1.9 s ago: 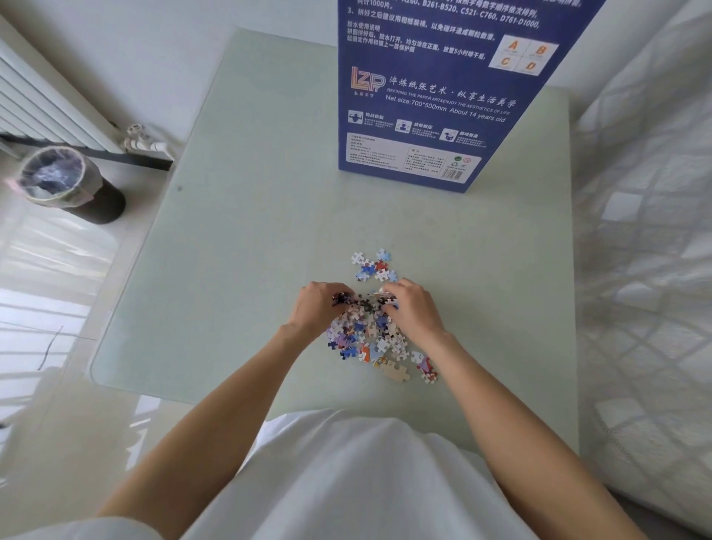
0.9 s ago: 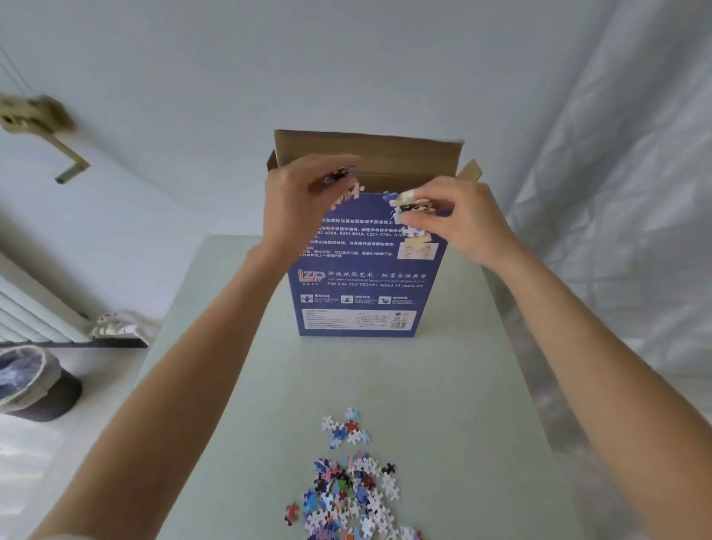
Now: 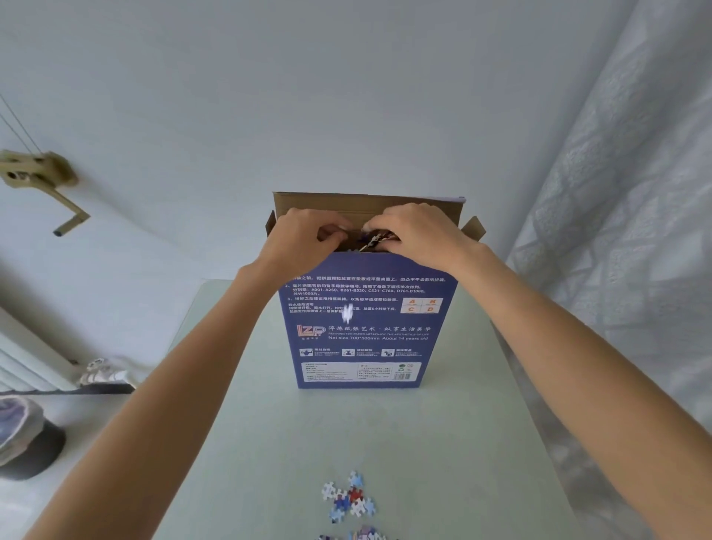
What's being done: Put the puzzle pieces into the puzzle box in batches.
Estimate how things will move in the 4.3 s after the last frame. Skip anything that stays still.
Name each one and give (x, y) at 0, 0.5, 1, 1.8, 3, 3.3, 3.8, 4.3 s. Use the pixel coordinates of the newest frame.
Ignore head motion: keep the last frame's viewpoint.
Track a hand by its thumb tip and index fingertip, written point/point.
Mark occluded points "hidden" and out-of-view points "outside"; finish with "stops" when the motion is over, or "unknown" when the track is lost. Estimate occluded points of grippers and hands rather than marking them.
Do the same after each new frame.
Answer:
bunch of colorful jigsaw puzzle pieces: (365, 238) outside outside outside outside outside outside outside
left hand: (337, 233)/(352, 228) (343, 273)/(347, 266) (309, 503)/(300, 462) outside outside outside outside outside
right hand: (376, 239)/(363, 226) (379, 285)/(378, 280) (353, 447)/(354, 411) outside outside/(339, 539) outside outside outside

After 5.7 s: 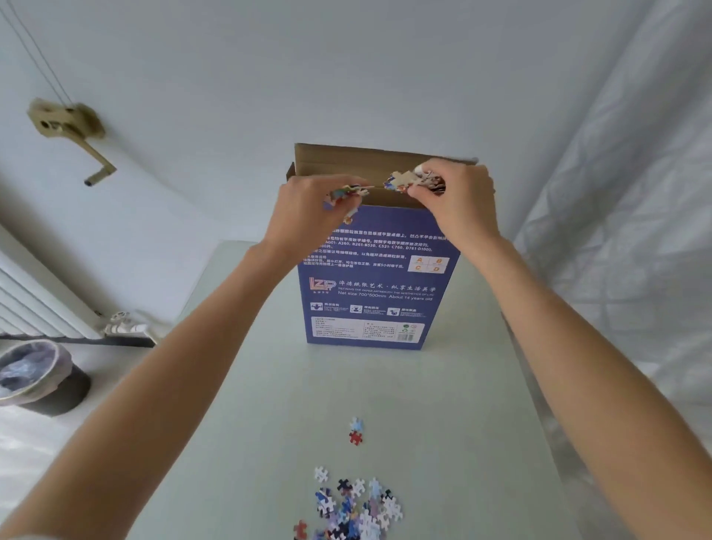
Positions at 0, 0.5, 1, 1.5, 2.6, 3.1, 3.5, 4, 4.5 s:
bunch of colorful jigsaw puzzle pieces: (384, 187) (373, 194) (352, 522) (352, 522) (341, 506) (335, 497) (334, 500) (335, 512) (342, 496)
left hand: (357, 196)/(366, 184) (370, 185)/(375, 178) (352, 224)/(352, 222) (294, 490)/(286, 447) outside/(317, 495) outside/(316, 468) (332, 537)/(320, 481) (329, 529)/(320, 516) (321, 502)/(318, 493)
right hand: (412, 180)/(417, 168) (389, 189)/(394, 185) (385, 244)/(380, 240) (338, 464)/(340, 426) outside/(356, 481) (326, 534)/(347, 464) (328, 539)/(335, 470) (329, 538)/(346, 495) (359, 507)/(367, 502)

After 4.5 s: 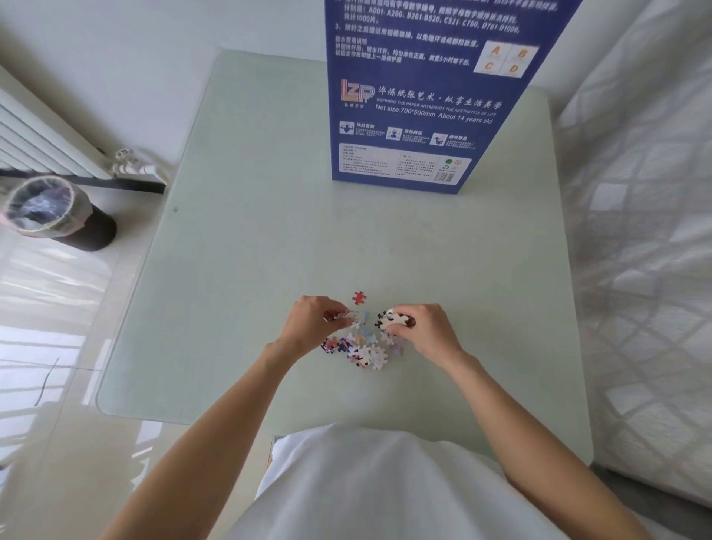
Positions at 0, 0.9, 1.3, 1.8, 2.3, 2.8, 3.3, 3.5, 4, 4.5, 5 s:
bunch of colorful jigsaw puzzle pieces: (367, 320) outside outside (368, 340) (346, 351) (361, 355) (360, 356) (356, 359) stops
left hand: (351, 320)/(347, 314) outside outside (365, 174)/(369, 156) (340, 354)/(325, 321) (367, 368)/(347, 329) (363, 367)/(352, 336) (357, 370)/(344, 332) (356, 370)/(345, 341) (354, 371)/(349, 352) (354, 372)/(350, 364)
right hand: (386, 326)/(393, 323) outside outside (413, 232)/(402, 217) (362, 351)/(353, 328) (376, 360)/(373, 327) (365, 370)/(363, 328) (370, 362)/(365, 334) (368, 361)/(362, 337) (359, 367)/(360, 343) (359, 369)/(365, 362)

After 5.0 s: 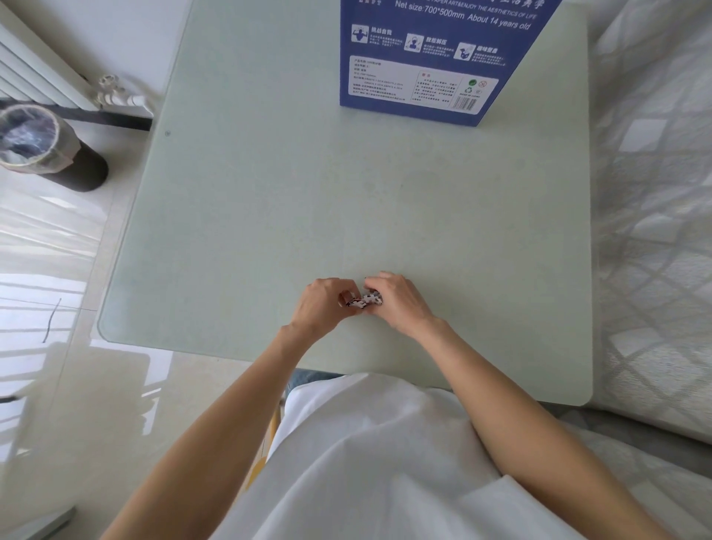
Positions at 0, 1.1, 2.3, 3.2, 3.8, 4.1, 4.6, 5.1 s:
bunch of colorful jigsaw puzzle pieces: (362, 298) outside hidden (363, 296) (363, 299) (362, 301) (363, 300) (373, 307)
left hand: (360, 309)/(355, 302) outside outside (364, 299)/(353, 260) (362, 307)/(352, 284) (360, 306)/(354, 281) (352, 302)/(352, 284) (354, 305)/(352, 296)
right hand: (365, 306)/(370, 300) outside outside (377, 304)/(382, 269) (374, 303)/(366, 277) (371, 315)/(369, 287) (380, 301)/(374, 285) (396, 321)/(396, 303)

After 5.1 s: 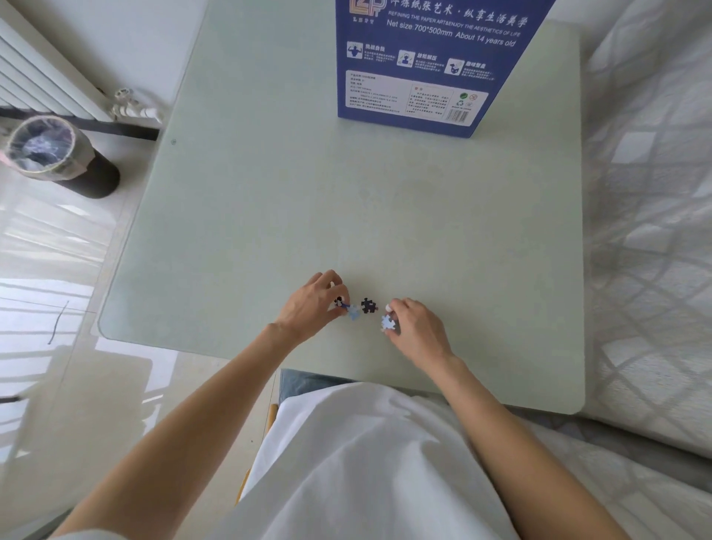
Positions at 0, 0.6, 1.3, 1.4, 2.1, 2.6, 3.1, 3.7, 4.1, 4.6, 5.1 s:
bunch of colorful jigsaw puzzle pieces: (365, 311) (356, 308) (352, 309) (351, 310) (361, 307) (355, 304) (355, 306) (354, 303) (350, 304) stops
left hand: (346, 308)/(345, 300) (346, 319)/(341, 308) (346, 316)/(343, 307) (344, 316)/(342, 307) (344, 302)/(341, 291) (345, 299)/(341, 283) (345, 300)/(339, 286) (343, 300)/(339, 289) (343, 316)/(340, 299) (339, 311)/(338, 295) (340, 312)/(334, 298)
right hand: (387, 325)/(388, 308) (378, 308)/(369, 292) (363, 316)/(361, 298) (362, 319)/(357, 302) (378, 316)/(378, 312) (368, 321)/(370, 312) (367, 318)/(364, 304) (364, 314)/(364, 311) (362, 307)/(361, 299) (346, 311)/(351, 297) (347, 311)/(351, 300)

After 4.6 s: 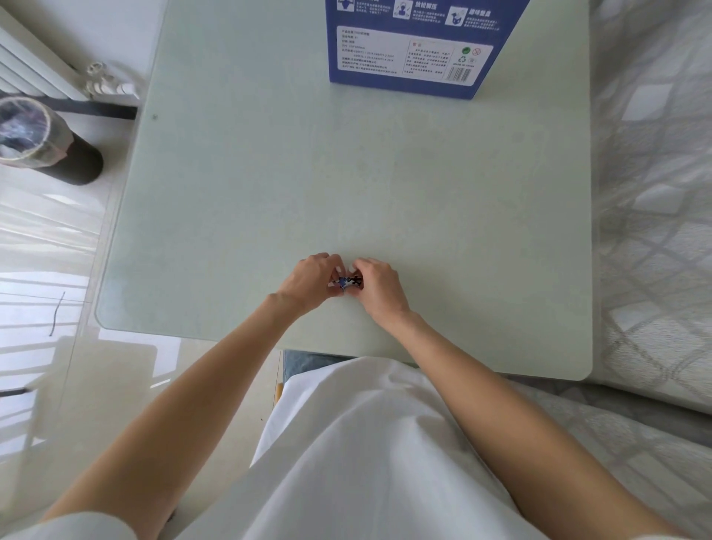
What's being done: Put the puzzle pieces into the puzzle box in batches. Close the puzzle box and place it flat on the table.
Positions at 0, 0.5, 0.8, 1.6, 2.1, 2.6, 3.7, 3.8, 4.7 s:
bunch of colorful jigsaw puzzle pieces: (348, 282) (349, 282) (355, 283) outside hidden hidden hidden hidden hidden
blue cardboard puzzle box: (416, 42) (416, 42) (416, 42) (416, 42) (416, 42) (408, 3) (407, 12) (408, 11) (412, 18)
left hand: (342, 289)/(340, 273) (344, 290)/(336, 276) (341, 287)/(341, 280) outside outside outside outside outside outside
right hand: (349, 289)/(353, 275) (350, 289)/(354, 278) (367, 288)/(365, 286) outside outside outside outside outside outside

